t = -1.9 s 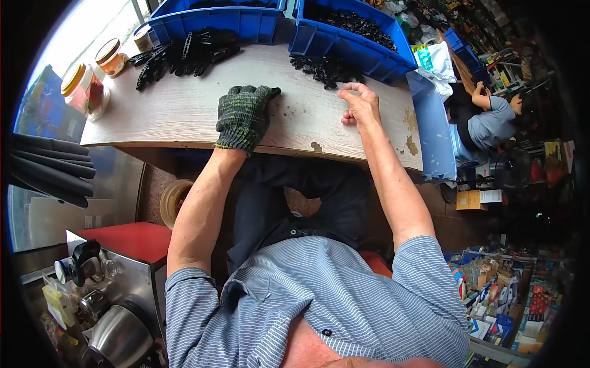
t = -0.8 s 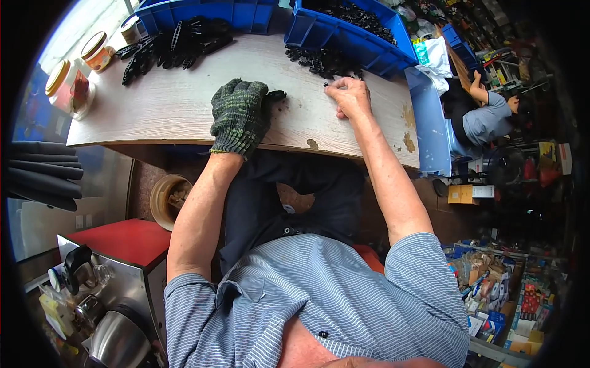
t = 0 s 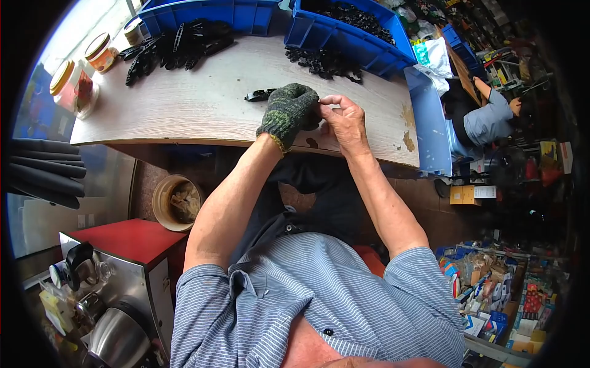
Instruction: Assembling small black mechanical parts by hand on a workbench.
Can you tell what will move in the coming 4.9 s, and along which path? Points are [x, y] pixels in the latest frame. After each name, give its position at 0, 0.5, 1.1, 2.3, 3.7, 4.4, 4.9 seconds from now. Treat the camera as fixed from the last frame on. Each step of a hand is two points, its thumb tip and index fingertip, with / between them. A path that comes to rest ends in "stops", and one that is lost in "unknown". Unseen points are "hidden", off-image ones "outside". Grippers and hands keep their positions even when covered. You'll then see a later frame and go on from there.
long black plastic housing: [259, 95] [259, 95] [288, 100] [309, 108] [429, 145] hidden hidden
left hand: [318, 98]/[317, 100] [311, 106]/[311, 103] [278, 106]/[276, 96] [305, 102]/[301, 105] [254, 164]/[252, 145] [268, 150]/[264, 139] [267, 182]/[257, 172]
right hand: [319, 107]/[320, 103] [317, 110]/[318, 108] [332, 104]/[330, 103] [319, 100]/[320, 113] [413, 130]/[407, 134] [394, 130]/[393, 135] [392, 125]/[390, 132]

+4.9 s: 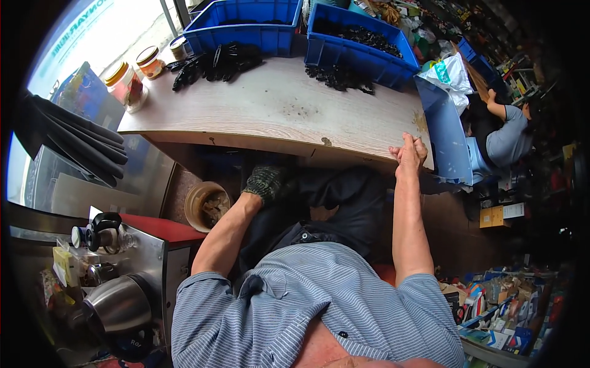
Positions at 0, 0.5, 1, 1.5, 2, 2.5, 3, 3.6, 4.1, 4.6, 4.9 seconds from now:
long black plastic housing: hidden hidden [254, 60] [261, 63] [274, 77] [276, 72] [276, 72] [276, 72] [318, 88] [337, 97] [335, 97]
small black clip: hidden hidden [367, 94] [365, 94] [368, 97] [358, 102] [355, 107] [350, 110] [349, 104] hidden hidden
left hand: [291, 185]/[283, 178] [296, 177]/[288, 169] [290, 176]/[295, 159] [253, 78]/[255, 64] [264, 85]/[258, 85] [316, 107]/[316, 97] [351, 106]/[351, 103] [307, 96]/[300, 81] [309, 110]/[305, 99] [338, 116]/[337, 112] [340, 108]/[337, 112]
right hand: [404, 131]/[403, 138] [391, 114]/[392, 118] [369, 95]/[371, 93] [366, 96]/[368, 100] [371, 99]/[370, 103] [363, 103]/[362, 108] [358, 105]/[353, 111] [357, 107]/[356, 109] [358, 104]/[355, 104] [347, 110]/[348, 108] [348, 108]/[348, 105]

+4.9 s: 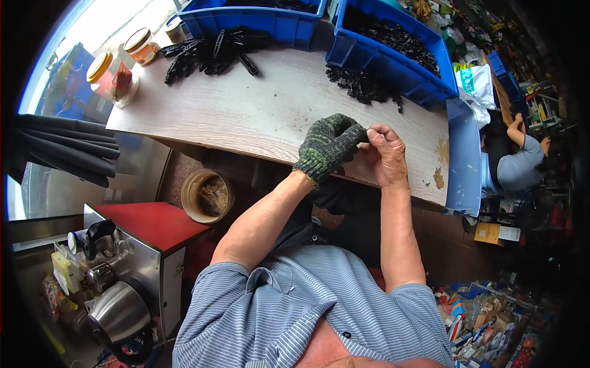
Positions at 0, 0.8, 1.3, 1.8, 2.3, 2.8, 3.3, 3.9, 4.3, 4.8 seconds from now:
long black plastic housing: [363, 134] [364, 136] [397, 136] hidden hidden hidden hidden hidden hidden hidden
long black plastic housing: [249, 64] [249, 64] [249, 64] [261, 66] [284, 75] [292, 75] [296, 78] [280, 63] [288, 75] [283, 77]
small black clip: hidden hidden hidden [398, 106] [399, 103] [400, 107] [395, 115] [390, 120] [384, 123] [353, 138]
left hand: [362, 130]/[358, 132] [358, 135]/[354, 133] [293, 87]/[287, 72] [266, 84]/[258, 81] [271, 85]/[280, 75] [288, 82]/[287, 80] [284, 81]/[284, 79] [278, 74]/[281, 65] [273, 70]/[273, 65] [354, 126]/[351, 130]
right hand: [371, 130]/[371, 126] [367, 131]/[371, 147] [411, 135]/[405, 151] [419, 123]/[418, 130] [399, 107]/[403, 112] [398, 113]/[401, 117] [395, 120]/[398, 126] [388, 125]/[392, 131] [382, 127]/[385, 133] [355, 139]/[358, 139]

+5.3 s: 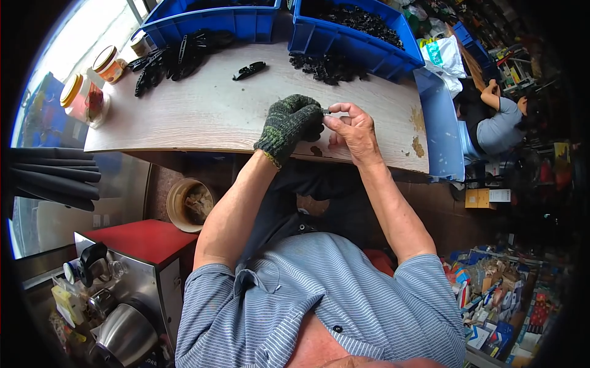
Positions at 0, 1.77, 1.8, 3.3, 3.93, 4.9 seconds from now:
long black plastic housing: [249, 71] [321, 119] [321, 119] [317, 122] [373, 101] hidden
long black plastic housing: hidden hidden hidden hidden [216, 73] [258, 96]
left hand: [317, 107]/[319, 110] [316, 127]/[316, 113] [318, 129]/[318, 115] [222, 66]/[213, 50] [213, 82]/[218, 71] [249, 104]/[250, 92]
right hand: [327, 118]/[329, 113] [331, 115]/[330, 114] [330, 116]/[330, 115] [336, 115]/[343, 133] [389, 103]/[384, 121] [366, 72]/[369, 76]

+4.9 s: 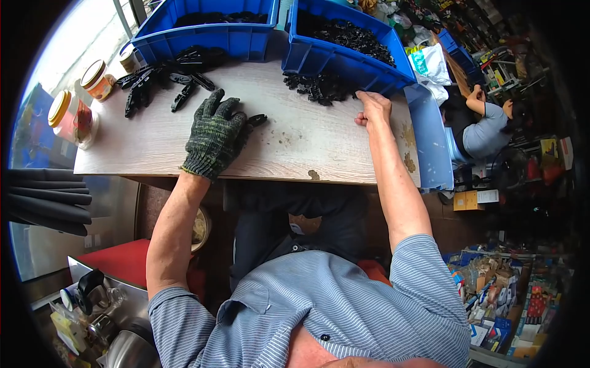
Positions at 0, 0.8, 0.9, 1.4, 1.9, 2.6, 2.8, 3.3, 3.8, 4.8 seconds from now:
long black plastic housing: [255, 121] [250, 122] [250, 122] [250, 122] [250, 122] [250, 122] [250, 122] [254, 120] [298, 133] [302, 141]
small black clip: [354, 95] [354, 96] [356, 97] [343, 119] [329, 132] [328, 131] [328, 128] [324, 130] [317, 132] hidden
left hand: [243, 127]/[244, 114] [235, 119]/[234, 102] [235, 118]/[234, 102] [282, 140]/[282, 123] [328, 126]/[329, 132] [325, 122]/[324, 121] [324, 122]/[324, 122] [251, 119]/[239, 102] [287, 140]/[286, 126] [298, 133]/[296, 134]
right hand: [357, 89]/[360, 92] [357, 94]/[358, 96] [360, 95]/[359, 98] [347, 117]/[349, 120] [327, 132]/[325, 131] [330, 130]/[328, 132] [329, 130]/[328, 132] [332, 133]/[331, 134] [325, 135]/[322, 132] [309, 136]/[309, 133]

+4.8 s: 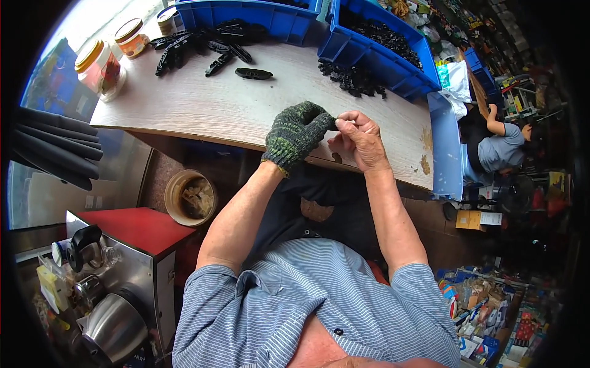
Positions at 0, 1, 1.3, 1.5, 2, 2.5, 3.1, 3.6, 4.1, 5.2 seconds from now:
long black plastic housing: [333, 123] [362, 121] [424, 123] [440, 136] hidden hidden hidden hidden hidden hidden
long black plastic housing: [254, 74] [254, 74] [263, 72] [294, 89] [303, 96] [301, 97] [295, 98] [290, 99] [290, 99] [305, 100]
small black clip: hidden hidden hidden [381, 93] [381, 93] [380, 92] [381, 106] [360, 124] [355, 120] [355, 122]
left hand: [328, 116]/[325, 118] [294, 95]/[294, 78] [256, 74]/[253, 66] [291, 92]/[283, 86] [301, 99]/[292, 94] [300, 98]/[291, 92] [312, 110]/[313, 96] [350, 121]/[355, 109] [352, 119]/[351, 114] [293, 100]/[290, 93]
right hand: [339, 120]/[338, 119] [379, 118]/[376, 134] [426, 122]/[418, 129] [406, 114]/[406, 120] [378, 97]/[383, 102] [380, 95]/[383, 100] [386, 108]/[384, 113] [367, 120]/[361, 128] [359, 123]/[359, 122] [365, 121]/[364, 122]

